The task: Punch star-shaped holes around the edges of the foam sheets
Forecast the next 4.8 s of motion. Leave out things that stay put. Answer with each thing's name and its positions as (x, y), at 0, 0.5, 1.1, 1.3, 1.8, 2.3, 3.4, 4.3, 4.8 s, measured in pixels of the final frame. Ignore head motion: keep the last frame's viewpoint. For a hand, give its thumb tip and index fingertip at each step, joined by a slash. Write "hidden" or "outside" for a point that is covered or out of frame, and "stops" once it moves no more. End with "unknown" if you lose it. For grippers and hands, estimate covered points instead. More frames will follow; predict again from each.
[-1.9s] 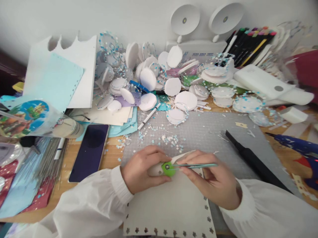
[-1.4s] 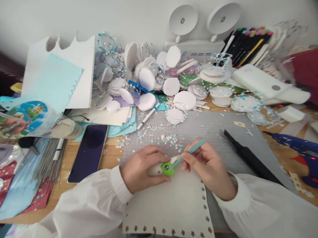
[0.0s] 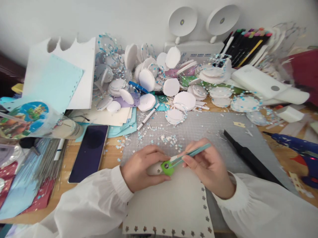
teal tweezers: (191, 155) (193, 160) (193, 158) (193, 160) (194, 163) (194, 156) (210, 153) (173, 170) (191, 143)
left hand: (171, 180)/(172, 160) (171, 180)/(172, 160) (171, 179)/(173, 160) (170, 180)/(173, 160) (169, 179)/(172, 161) (169, 179)/(173, 161) (170, 178)/(173, 160) (175, 179)/(170, 166) (171, 179)/(173, 161)
right hand: (185, 157)/(189, 157) (181, 166)/(182, 163) (182, 160)/(184, 162) (182, 164)/(184, 165) (184, 165)/(186, 167) (185, 156)/(190, 158) (200, 152)/(189, 153) (180, 167)/(171, 171) (185, 143)/(181, 143)

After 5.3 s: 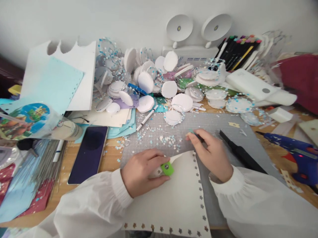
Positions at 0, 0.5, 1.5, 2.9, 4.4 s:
small green craft punch: (167, 169) (171, 171) (178, 168) (176, 171) (183, 165)
white foam sheet with star-punched edges: (166, 196) (172, 202) (170, 205) (174, 213) (168, 214)
left hand: (168, 176)/(171, 160) (171, 176)/(170, 156) (162, 168)/(172, 163) (175, 177)/(168, 167) (173, 183)/(161, 164)
right hand: (189, 136)/(189, 138) (171, 182)/(167, 161) (174, 181)/(173, 166) (177, 174)/(177, 173) (178, 174)/(177, 164)

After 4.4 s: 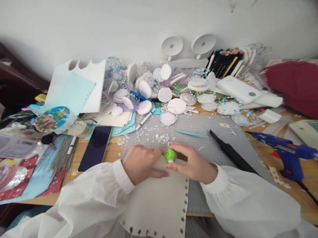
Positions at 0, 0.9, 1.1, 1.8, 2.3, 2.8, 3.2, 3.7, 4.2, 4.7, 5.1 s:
small green craft punch: (170, 156) (175, 143) (170, 147) (159, 149) (158, 150) (161, 154) (162, 155) (162, 179) stops
teal tweezers: (191, 134) (191, 134) (191, 134) (190, 134) (192, 131) (191, 147) (193, 141) (179, 142) (179, 144) (176, 145) (180, 141)
white foam sheet with star-punched edges: (157, 197) (156, 188) stops
left hand: (164, 174)/(155, 158) (164, 156)/(163, 149) (166, 161)/(163, 146) (160, 156)/(158, 146) (160, 157)/(159, 147) (163, 161)/(162, 151) (164, 162)/(162, 153) (164, 183)/(162, 179) (164, 186)/(160, 183) stops
right hand: (166, 163)/(166, 155) (181, 134)/(164, 149) (176, 138)/(162, 156) (187, 134)/(185, 131) (184, 136)/(185, 133) (178, 150)/(179, 148) (183, 143)/(184, 142) (174, 146)/(171, 143) (172, 150)/(167, 147) (171, 151)/(166, 149) (175, 145)/(172, 145)

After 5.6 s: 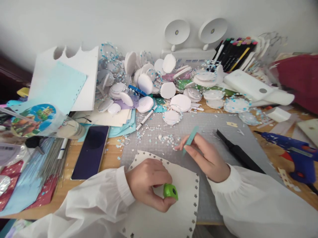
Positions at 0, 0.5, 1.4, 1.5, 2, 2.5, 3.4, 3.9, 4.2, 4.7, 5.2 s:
small green craft punch: (171, 192) (170, 192) (173, 156) (176, 152) (189, 140) (184, 166) (162, 155) (162, 155) (163, 155) (164, 156) (166, 159)
teal tweezers: (189, 141) (188, 140) (195, 132) stops
white foam sheet with star-punched edges: (162, 201) (162, 201) (162, 201) (162, 201) (163, 201) (178, 210) (178, 208) (172, 203) (173, 204) (173, 207) (172, 208)
left hand: (174, 198)/(170, 193) (175, 198)/(172, 192) (169, 164)/(169, 152) (170, 165)/(168, 149) (166, 162)/(161, 164) (155, 168)/(149, 172) (167, 140)/(165, 151) (163, 146)/(163, 152) (164, 145)/(163, 152) (168, 148)/(163, 151) (172, 153)/(166, 153)
right hand: (186, 146)/(181, 147) (186, 144)/(182, 144) (181, 153)/(176, 152) (184, 149)/(180, 148) (192, 146)/(187, 132) (189, 182)/(177, 158) (175, 172)/(174, 165) (173, 162)/(184, 171) (172, 160)/(184, 169) (172, 161)/(186, 169) (172, 162)/(188, 170)

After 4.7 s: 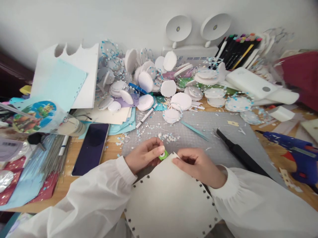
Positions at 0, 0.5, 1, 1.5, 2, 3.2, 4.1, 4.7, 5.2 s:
small green craft punch: (163, 154) (165, 157) (164, 159) (165, 160) (165, 159) (165, 162) (165, 164) (164, 166) (163, 169)
left hand: (167, 146)/(163, 149) (170, 151)/(165, 151) (169, 171)/(166, 155) (175, 173)/(166, 154) (176, 172)/(166, 156) (174, 175)/(170, 164) (174, 176)/(162, 170) (174, 180)/(158, 171) (172, 180)/(160, 175)
right hand: (171, 159)/(185, 168) (171, 160)/(187, 168) (175, 159)/(190, 167) (174, 159)/(187, 170) (174, 160)/(190, 168) (172, 162)/(175, 170) (174, 163)/(186, 173) (173, 165)/(179, 175) (172, 166)/(177, 175)

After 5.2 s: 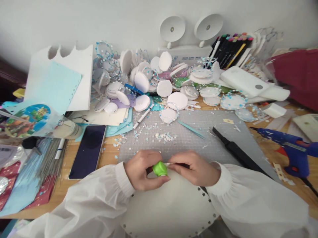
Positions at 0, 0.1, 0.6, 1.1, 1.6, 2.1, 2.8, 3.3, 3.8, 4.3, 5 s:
small green craft punch: (160, 169) (160, 168) (161, 166) (161, 163) (162, 166) (161, 159) (157, 148) (147, 159) (142, 147) (142, 143) (160, 157)
left hand: (169, 179)/(157, 175) (168, 178)/(157, 174) (169, 175)/(159, 171) (170, 171)/(157, 169) (170, 178)/(155, 172) (168, 171)/(166, 156) (156, 149)/(162, 143) (166, 166)/(165, 166) (158, 145)/(156, 146) (156, 143)/(153, 143) (163, 152)/(167, 157)
right hand: (169, 165)/(174, 175) (170, 165)/(172, 171) (163, 181)/(157, 151) (165, 181)/(158, 149) (168, 167)/(184, 170) (171, 161)/(184, 167) (175, 161)/(185, 166) (173, 168)/(183, 174) (172, 173)/(182, 178) (172, 169)/(187, 173) (175, 164)/(180, 172)

